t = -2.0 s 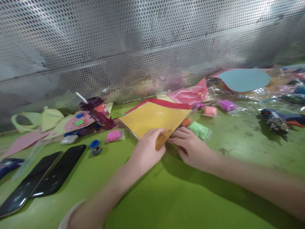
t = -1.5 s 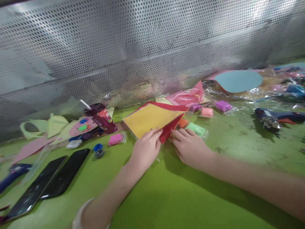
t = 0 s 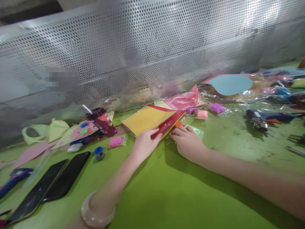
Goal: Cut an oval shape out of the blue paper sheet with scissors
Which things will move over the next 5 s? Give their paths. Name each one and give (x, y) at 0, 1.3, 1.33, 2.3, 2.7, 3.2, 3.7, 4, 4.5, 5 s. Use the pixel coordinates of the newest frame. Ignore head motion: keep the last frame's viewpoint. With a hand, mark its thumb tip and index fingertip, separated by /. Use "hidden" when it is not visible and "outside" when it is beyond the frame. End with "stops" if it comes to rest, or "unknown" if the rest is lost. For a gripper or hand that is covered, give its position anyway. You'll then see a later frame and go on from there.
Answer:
left hand: (161, 134)/(161, 129) (160, 134)/(160, 132) (160, 135)/(161, 132) (158, 134)/(161, 132) (162, 137)/(162, 132) (160, 137)/(161, 133) (163, 139)/(164, 131) (157, 136)/(156, 130) (159, 140)/(154, 129) (151, 139)/(160, 132)
right hand: (179, 139)/(170, 137) (177, 142)/(168, 138) (177, 142)/(167, 137) (176, 142)/(167, 136) (175, 143)/(166, 137) (175, 143)/(166, 137) (173, 140)/(167, 135) (173, 140)/(168, 137) (175, 137)/(165, 127) (174, 138)/(167, 137)

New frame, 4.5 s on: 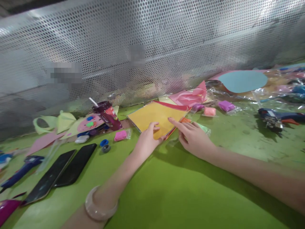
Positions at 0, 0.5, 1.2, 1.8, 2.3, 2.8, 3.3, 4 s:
left hand: (165, 136)/(159, 125) (157, 135)/(166, 128) (159, 133)/(163, 126) (162, 136)/(166, 128) (161, 134)/(165, 128) (156, 134)/(166, 130) (161, 134)/(163, 132) (157, 130)/(157, 130)
right hand: (181, 133)/(172, 124) (180, 135)/(173, 134) (180, 136)/(170, 131) (182, 138)/(169, 131) (181, 138)/(169, 132) (181, 138)/(169, 131) (180, 138)/(169, 131) (170, 127)/(168, 126)

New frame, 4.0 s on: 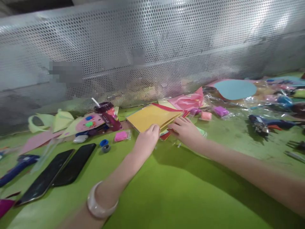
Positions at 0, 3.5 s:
plastic pack of colored paper with yellow top sheet: (154, 119) (160, 122)
left hand: (158, 131)/(157, 131) (158, 142)/(164, 137)

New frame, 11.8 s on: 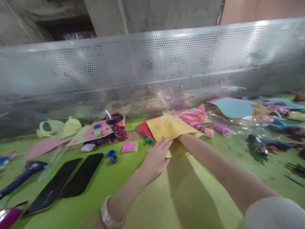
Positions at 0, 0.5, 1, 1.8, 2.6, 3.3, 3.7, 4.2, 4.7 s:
plastic pack of colored paper with yellow top sheet: (169, 127) (169, 127) (170, 130) (172, 131) (171, 135) (170, 135) (172, 138) stops
left hand: (166, 156)/(172, 141) (167, 156)/(173, 142) (169, 154)/(172, 146) (166, 149)/(166, 150) (170, 152)/(168, 152) (175, 155)/(172, 155) (174, 160)/(176, 156) (173, 159)/(179, 156) (174, 158)/(178, 154)

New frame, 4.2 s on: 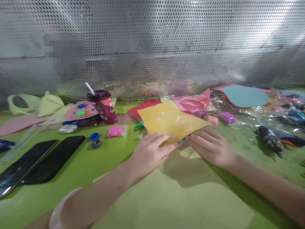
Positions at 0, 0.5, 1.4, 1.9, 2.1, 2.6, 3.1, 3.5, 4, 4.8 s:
left hand: (169, 148)/(177, 145) (170, 147)/(176, 142) (171, 150)/(174, 139) (173, 153)/(177, 148) (174, 154)/(176, 149) (169, 153)/(169, 128) (165, 146)/(154, 126) (167, 147)/(158, 128) (169, 150)/(159, 129) (171, 153)/(156, 125)
right hand: (191, 141)/(188, 142) (193, 143)/(187, 142) (191, 145)/(185, 145) (195, 151)/(185, 148) (195, 151)/(188, 150) (199, 155)/(198, 156) (192, 150)/(185, 148) (181, 142)/(183, 147) (184, 141)/(186, 145) (191, 150)/(190, 151)

